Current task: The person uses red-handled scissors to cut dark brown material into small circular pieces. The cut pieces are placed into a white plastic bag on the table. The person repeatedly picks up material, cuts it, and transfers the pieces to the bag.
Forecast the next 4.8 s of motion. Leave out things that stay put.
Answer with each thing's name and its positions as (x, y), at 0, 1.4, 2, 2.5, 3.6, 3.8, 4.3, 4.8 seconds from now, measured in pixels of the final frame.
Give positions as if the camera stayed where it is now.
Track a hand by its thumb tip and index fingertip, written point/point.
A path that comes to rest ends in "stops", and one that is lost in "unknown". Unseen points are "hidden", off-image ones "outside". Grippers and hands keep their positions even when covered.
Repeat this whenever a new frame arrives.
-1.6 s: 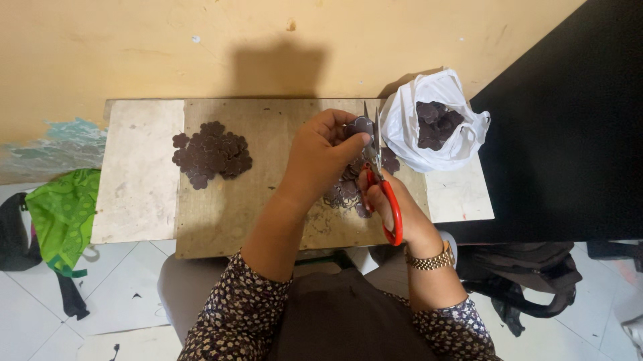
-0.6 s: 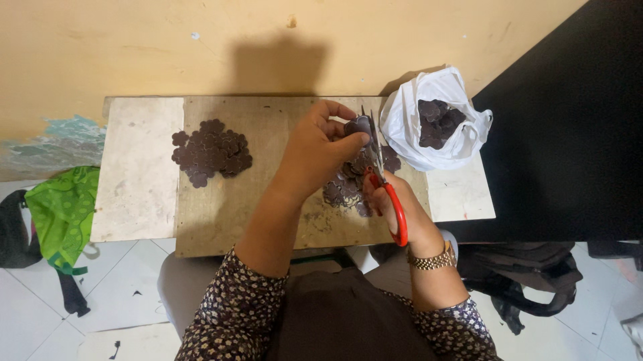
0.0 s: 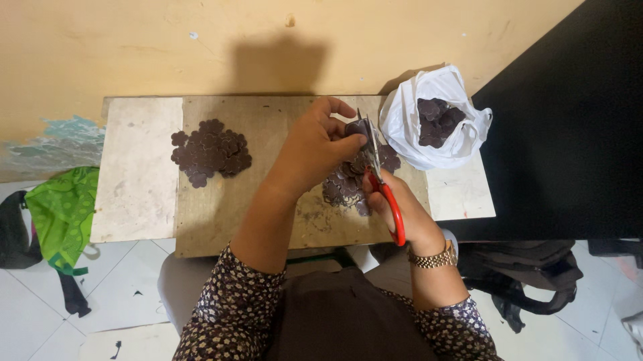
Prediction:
red-handled scissors: (379, 178) (377, 185) (378, 184) (376, 183) (370, 186) (370, 188) (373, 190) (375, 190)
dark brown flower-shaped piece: (357, 130) (364, 144) (367, 150) (364, 149) (352, 148) (349, 150) stops
left hand: (360, 140)/(350, 116) (363, 152)/(362, 147) (365, 159)/(363, 159) (361, 158)/(358, 155) (352, 147)/(356, 149) (351, 150)/(352, 154) stops
right hand: (369, 199)/(368, 195) (372, 203)/(360, 201) (377, 203)/(354, 195) (376, 201)/(362, 200) (364, 204)/(359, 205) (364, 208)/(360, 208) (366, 205)/(368, 212) (366, 199)/(368, 210)

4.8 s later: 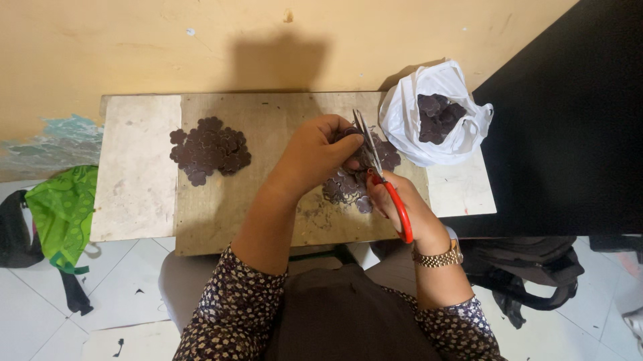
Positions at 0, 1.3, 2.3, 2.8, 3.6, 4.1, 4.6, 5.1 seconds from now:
red-handled scissors: (381, 178) (382, 172) (383, 169) (374, 172) (376, 163) (378, 165) (379, 169) (376, 170)
dark brown flower-shaped piece: (353, 136) (361, 129) (353, 125) (352, 122) (358, 115) (356, 115) (355, 120) (353, 122)
left hand: (360, 138)/(359, 140) (368, 133)/(364, 136) (357, 132)/(360, 126) (354, 132)/(349, 115) (362, 125)/(350, 112) (360, 124)/(348, 107) (358, 128)/(342, 108) (357, 133)/(340, 111)
right hand: (372, 186)/(374, 198) (378, 180)/(369, 193) (372, 185)/(368, 190) (364, 193)/(356, 186) (367, 170)/(364, 182) (369, 172)/(369, 185) (372, 179)/(372, 190) (369, 187)/(368, 192)

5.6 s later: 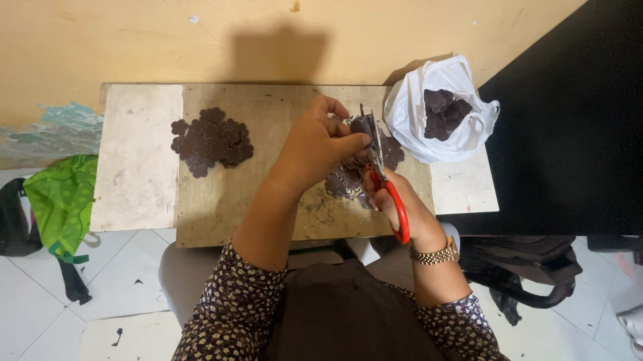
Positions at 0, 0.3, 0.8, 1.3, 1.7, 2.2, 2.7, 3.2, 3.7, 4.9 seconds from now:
dark brown flower-shaped piece: (362, 127) (361, 127) (367, 128) (372, 135) (369, 139) (369, 139) (366, 142) (365, 140) (375, 149) (373, 145)
left hand: (364, 139)/(346, 117) (364, 136)/(345, 117) (365, 136)/(357, 127) (368, 144)/(365, 140) (369, 148)/(370, 144) (369, 150)/(369, 147) (367, 153)/(364, 150) (367, 152)/(364, 149) (375, 155)/(372, 157) (371, 152)/(369, 150)
right hand: (374, 187)/(373, 196) (378, 187)/(374, 195) (376, 192)/(368, 193) (386, 200)/(360, 191) (391, 210)/(359, 195) (387, 206)/(364, 198) (386, 209)/(368, 206) (388, 208)/(370, 204) (388, 208)/(356, 188) (381, 203)/(361, 192)

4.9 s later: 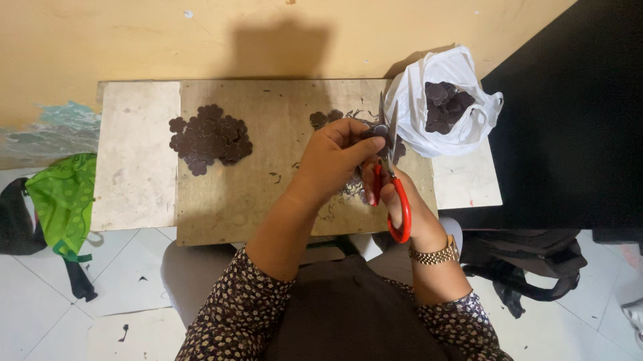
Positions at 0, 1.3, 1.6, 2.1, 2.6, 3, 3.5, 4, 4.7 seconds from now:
dark brown flower-shaped piece: (378, 134) (369, 131) (364, 130) (359, 123) (357, 122) (361, 116) (362, 112) (364, 108) (373, 107)
left hand: (377, 141)/(374, 139) (369, 132)/(372, 133) (367, 131)/(368, 130) (365, 128)/(365, 130) (365, 127)/(364, 128) (367, 121)/(367, 121) (366, 117)/(365, 116) (368, 116)/(365, 108) (377, 117)/(370, 101)
right hand: (387, 191)/(367, 181) (383, 178)/(379, 190) (381, 178)/(378, 191) (377, 175)/(376, 189) (375, 174)/(373, 192) (379, 173)/(374, 188) (378, 174)/(373, 189) (377, 170)/(373, 189) (388, 168)/(377, 176)

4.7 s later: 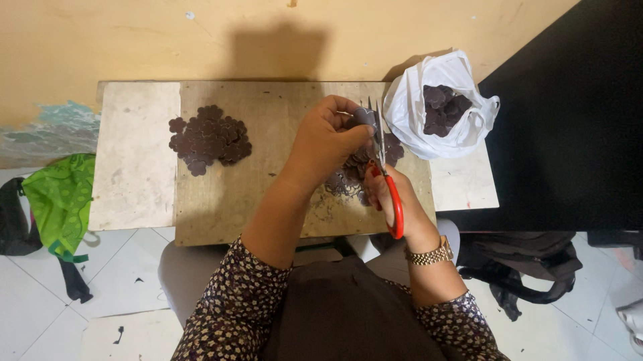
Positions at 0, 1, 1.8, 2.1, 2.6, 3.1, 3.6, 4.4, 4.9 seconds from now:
dark brown flower-shaped piece: (365, 119) (363, 117) (366, 117) (367, 117) (369, 117) (370, 120) (377, 126) stops
left hand: (369, 129)/(361, 113) (365, 125)/(355, 106) (370, 125)/(358, 107) (370, 125)/(358, 108) (372, 127)/(361, 111) (372, 131)/(363, 118) (377, 136)/(375, 133) (375, 133)/(369, 127) (376, 138)/(369, 134)
right hand: (379, 181)/(369, 187) (376, 178)/(371, 191) (376, 176)/(374, 188) (377, 176)/(374, 187) (376, 181)/(370, 182) (378, 184)/(369, 185) (395, 189)/(364, 177) (391, 183)/(374, 186) (393, 189)/(359, 169)

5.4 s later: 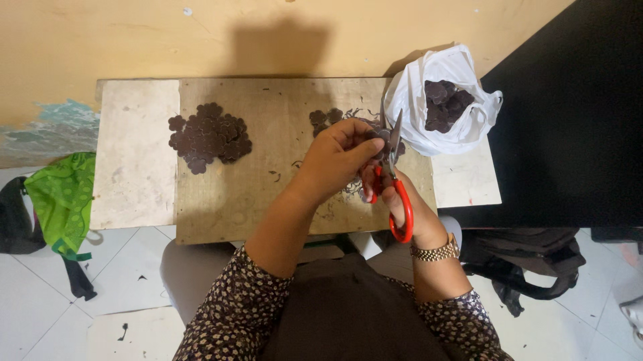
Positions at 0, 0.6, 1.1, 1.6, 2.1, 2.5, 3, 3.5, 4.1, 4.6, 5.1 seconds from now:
dark brown flower-shaped piece: (380, 137) (377, 136) (378, 137) (374, 136) (372, 131) (372, 130) (369, 126) (365, 124) (363, 122) (364, 119) (363, 115)
left hand: (377, 142)/(376, 142) (374, 138)/(374, 134) (373, 140)/(376, 142) (370, 139)/(373, 141) (371, 135)/(372, 134) (374, 134)/(373, 135) (369, 129)/(368, 128) (366, 124)/(368, 129) (367, 121)/(367, 124) (367, 120)/(365, 120) (365, 120)/(362, 113)
right hand: (395, 196)/(367, 189) (394, 191)/(367, 187) (395, 193)/(360, 174) (387, 189)/(357, 165) (388, 184)/(365, 171) (378, 168)/(366, 174) (379, 166)/(368, 178) (376, 170)/(368, 180) (378, 169)/(367, 175) (377, 168)/(374, 183) (376, 168)/(375, 183)

